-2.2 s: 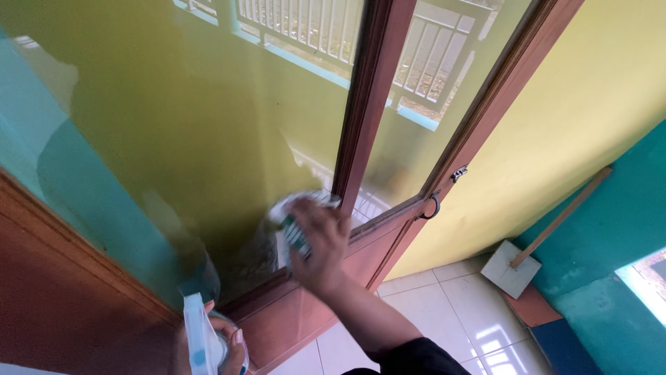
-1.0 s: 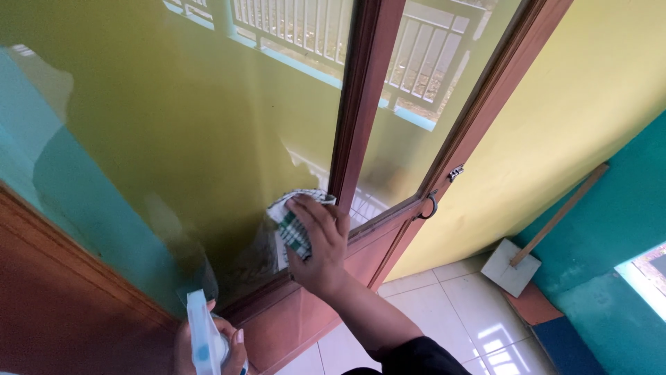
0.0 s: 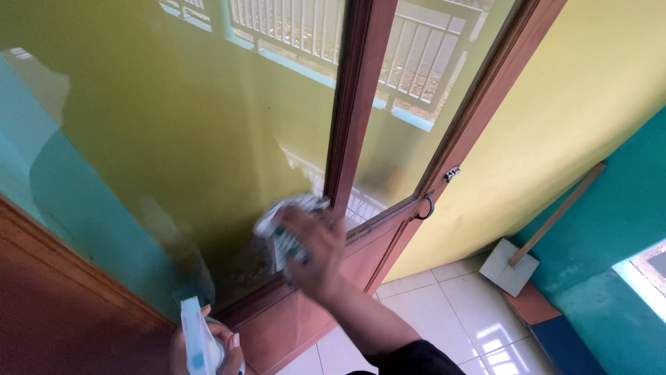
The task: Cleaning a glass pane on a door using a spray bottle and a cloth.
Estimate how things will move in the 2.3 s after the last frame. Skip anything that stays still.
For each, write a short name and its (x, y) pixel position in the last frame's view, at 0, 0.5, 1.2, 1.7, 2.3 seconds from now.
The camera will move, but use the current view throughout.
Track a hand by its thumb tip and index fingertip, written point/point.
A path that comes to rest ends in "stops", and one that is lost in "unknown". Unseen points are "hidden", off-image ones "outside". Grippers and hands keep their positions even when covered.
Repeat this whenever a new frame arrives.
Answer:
green and white checkered cloth: (289, 229) (271, 245) (304, 217) (305, 210) (304, 210)
spray bottle with pale blue nozzle: (201, 343) (198, 340) (198, 340) (208, 340) (224, 344)
left hand: (236, 335)/(197, 310) (235, 334)/(197, 305) (235, 336)/(193, 305) (242, 335)/(220, 312) (247, 333)/(240, 323)
right hand: (286, 239)/(281, 220) (273, 263)/(263, 243) (296, 219)/(292, 206) (300, 213)/(299, 194) (292, 220)/(311, 184)

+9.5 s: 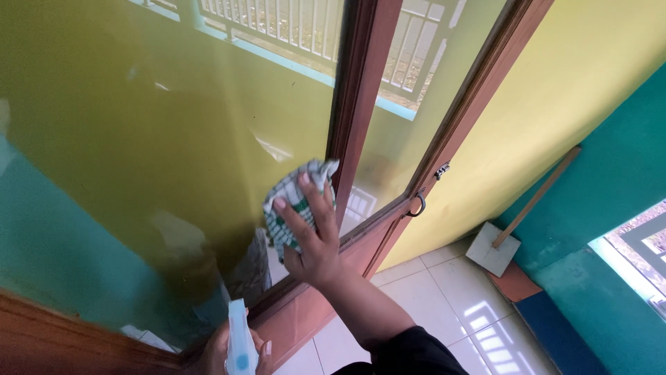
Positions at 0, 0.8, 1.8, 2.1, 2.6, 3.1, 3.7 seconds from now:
green and white checkered cloth: (298, 204) (298, 227) (298, 211) (297, 222) (295, 219) (301, 217) (301, 224)
left hand: (267, 343)/(236, 312) (256, 339)/(240, 313) (242, 339)/(245, 321) (267, 349)/(241, 314) (268, 349)/(237, 317) (271, 348)/(241, 318) (274, 349)/(247, 317)
right hand: (292, 232)/(280, 204) (284, 251)/(278, 229) (290, 239)/(280, 211) (287, 247)/(283, 222) (289, 244)/(281, 219) (292, 247)/(285, 220) (292, 248)/(287, 224)

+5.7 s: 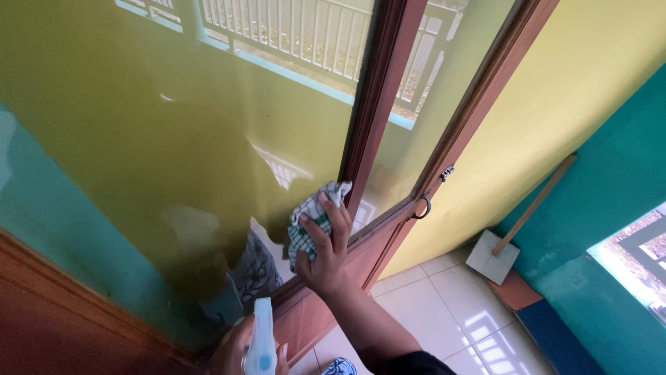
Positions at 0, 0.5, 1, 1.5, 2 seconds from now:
right hand: (306, 237)/(304, 216) (302, 238)/(303, 217) (304, 243)/(305, 225) (304, 248)/(304, 227) (304, 250)/(303, 227)

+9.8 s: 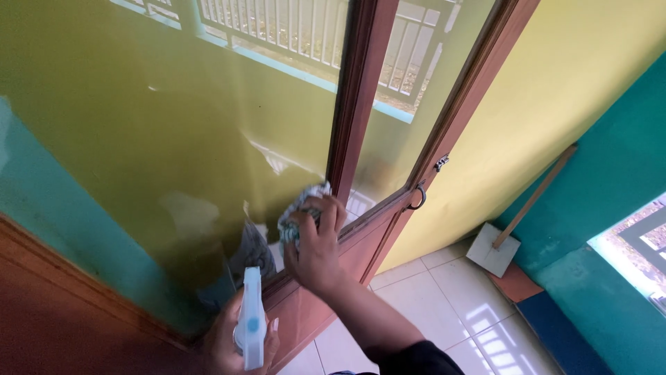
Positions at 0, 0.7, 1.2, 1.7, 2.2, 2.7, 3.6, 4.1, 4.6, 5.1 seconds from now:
green and white checkered cloth: (304, 215) (301, 209) (302, 216) (303, 221) (303, 221) (301, 221) (302, 217) (301, 210) (304, 193) (306, 204)
spray bottle with pale blue nozzle: hidden (255, 328) (253, 326) (251, 327) (249, 332) (251, 328) (251, 322) (251, 322) (256, 339) (253, 345)
right hand: (292, 237)/(293, 211) (291, 235)/(292, 206) (292, 237)/(293, 210) (292, 242)/(294, 215) (291, 241)/(293, 215) (289, 241)/(291, 213) (290, 236)/(291, 210) (289, 231)/(290, 204) (288, 217)/(290, 199) (293, 222)/(292, 215)

